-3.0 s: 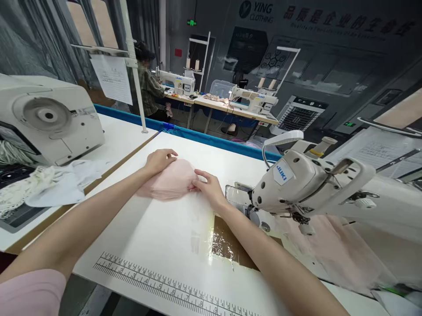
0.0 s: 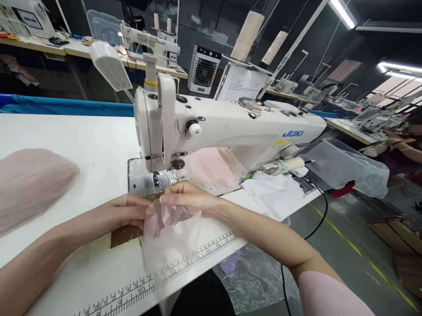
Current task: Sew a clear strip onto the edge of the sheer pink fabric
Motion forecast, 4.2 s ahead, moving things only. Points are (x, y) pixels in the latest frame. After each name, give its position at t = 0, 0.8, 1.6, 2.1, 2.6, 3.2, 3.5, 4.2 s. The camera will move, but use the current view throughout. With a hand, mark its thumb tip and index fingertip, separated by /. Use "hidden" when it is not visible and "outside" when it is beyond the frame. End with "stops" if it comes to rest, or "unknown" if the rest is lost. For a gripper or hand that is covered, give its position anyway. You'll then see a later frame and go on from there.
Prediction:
sheer pink fabric piece: (171, 237) (168, 224) (169, 224) (169, 226) (169, 227) (169, 242) (167, 229) (167, 214)
left hand: (153, 201)/(154, 227) (167, 206)/(155, 204) (159, 199)/(162, 201) (159, 199)/(161, 203) (156, 200)/(156, 205) (162, 214)/(155, 225) (151, 207)/(149, 202) (157, 207)/(164, 194)
right hand: (156, 206)/(171, 208) (163, 201)/(161, 204) (166, 198)/(173, 202) (166, 199)/(177, 204) (166, 201)/(162, 199) (163, 211)/(165, 215) (162, 199)/(161, 205) (167, 192)/(163, 191)

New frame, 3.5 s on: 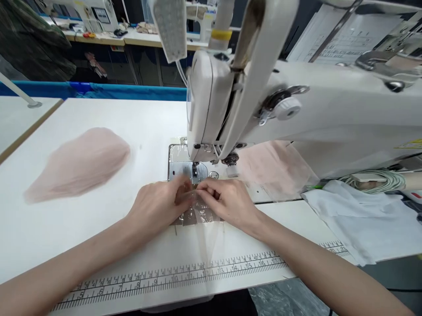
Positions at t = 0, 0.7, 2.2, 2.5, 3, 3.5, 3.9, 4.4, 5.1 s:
sheer pink fabric piece: (204, 225) (206, 209) (206, 206) (206, 205) (201, 205) (204, 190) (205, 187) (203, 207) (201, 200)
left hand: (189, 197)/(187, 190) (196, 199)/(204, 187) (199, 196)/(201, 180) (198, 195)/(199, 178) (180, 224)/(188, 221) (196, 190)/(196, 188) (199, 189)/(185, 207) (191, 216)/(203, 207) (188, 202)/(201, 191)
right hand: (201, 191)/(199, 197) (207, 185)/(202, 182) (207, 183)/(204, 175) (208, 181)/(205, 175) (222, 207)/(223, 215) (221, 188)/(211, 185) (224, 185)/(214, 184) (218, 207)/(211, 209) (217, 195)/(210, 199)

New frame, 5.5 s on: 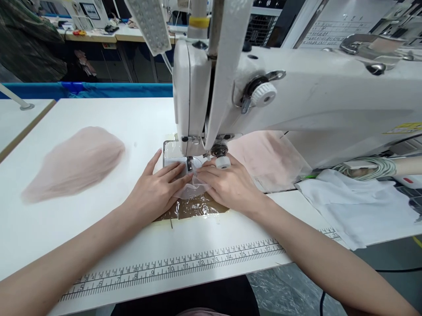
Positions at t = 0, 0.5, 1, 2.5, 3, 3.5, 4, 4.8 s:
sheer pink fabric piece: (193, 184) (191, 185) (191, 183) (188, 174) (188, 171) (188, 171) (187, 190) (192, 191)
left hand: (183, 183)/(193, 176) (181, 197)/(191, 184) (180, 193)/(189, 180) (179, 183)/(188, 176) (180, 180)/(188, 174) (179, 181)/(188, 172) (179, 184)/(182, 178) (188, 193)/(193, 176)
right hand: (205, 178)/(200, 180) (203, 186)/(197, 189) (202, 184)/(196, 186) (201, 177)/(194, 178) (203, 174)/(193, 175) (203, 174)/(193, 174) (202, 181)/(189, 183) (198, 177)/(199, 173)

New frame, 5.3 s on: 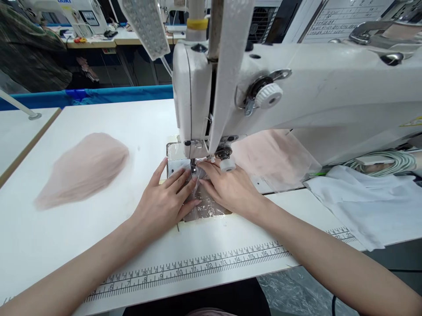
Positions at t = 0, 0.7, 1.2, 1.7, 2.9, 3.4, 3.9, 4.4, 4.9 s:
sheer pink fabric piece: (199, 193) (194, 196) (194, 191) (195, 189) (194, 184) (194, 181) (194, 178) (193, 175) (193, 171)
left hand: (200, 199)/(197, 178) (191, 213)/(194, 195) (188, 201)/(197, 187) (186, 199)/(197, 188) (186, 196)/(198, 186) (184, 195)/(198, 185) (189, 195)/(196, 183) (192, 197)/(195, 183) (192, 197)/(193, 180)
right hand: (204, 177)/(201, 169) (197, 212)/(199, 196) (205, 196)/(200, 201) (205, 198)/(201, 201) (207, 190)/(199, 192) (206, 190)/(199, 191) (205, 188)/(198, 188) (205, 186)/(199, 186) (202, 186)/(197, 180)

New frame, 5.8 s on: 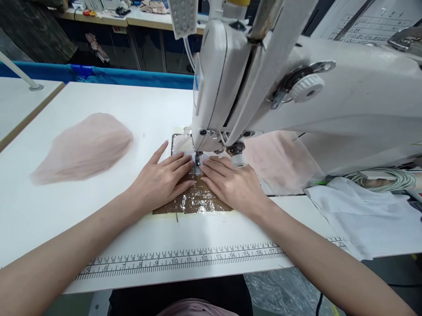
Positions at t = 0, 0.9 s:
sheer pink fabric piece: (196, 163) (199, 182)
left hand: (195, 181)/(196, 164) (185, 185)/(195, 173)

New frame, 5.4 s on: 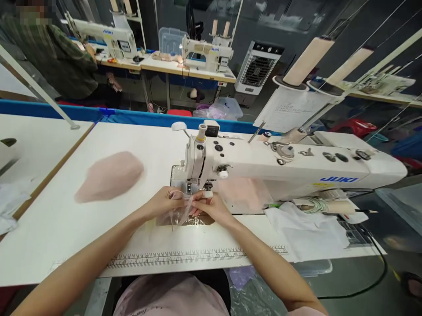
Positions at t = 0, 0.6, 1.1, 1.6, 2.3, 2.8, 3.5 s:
sheer pink fabric piece: (183, 209) (185, 209) (188, 210) (189, 209) (190, 207) (190, 211) (186, 220)
left hand: (189, 202)/(175, 201) (190, 203)/(180, 203) (186, 201)/(191, 199) (186, 202)/(192, 199) (188, 204)/(190, 199) (189, 207)/(191, 206) (190, 213)/(193, 216)

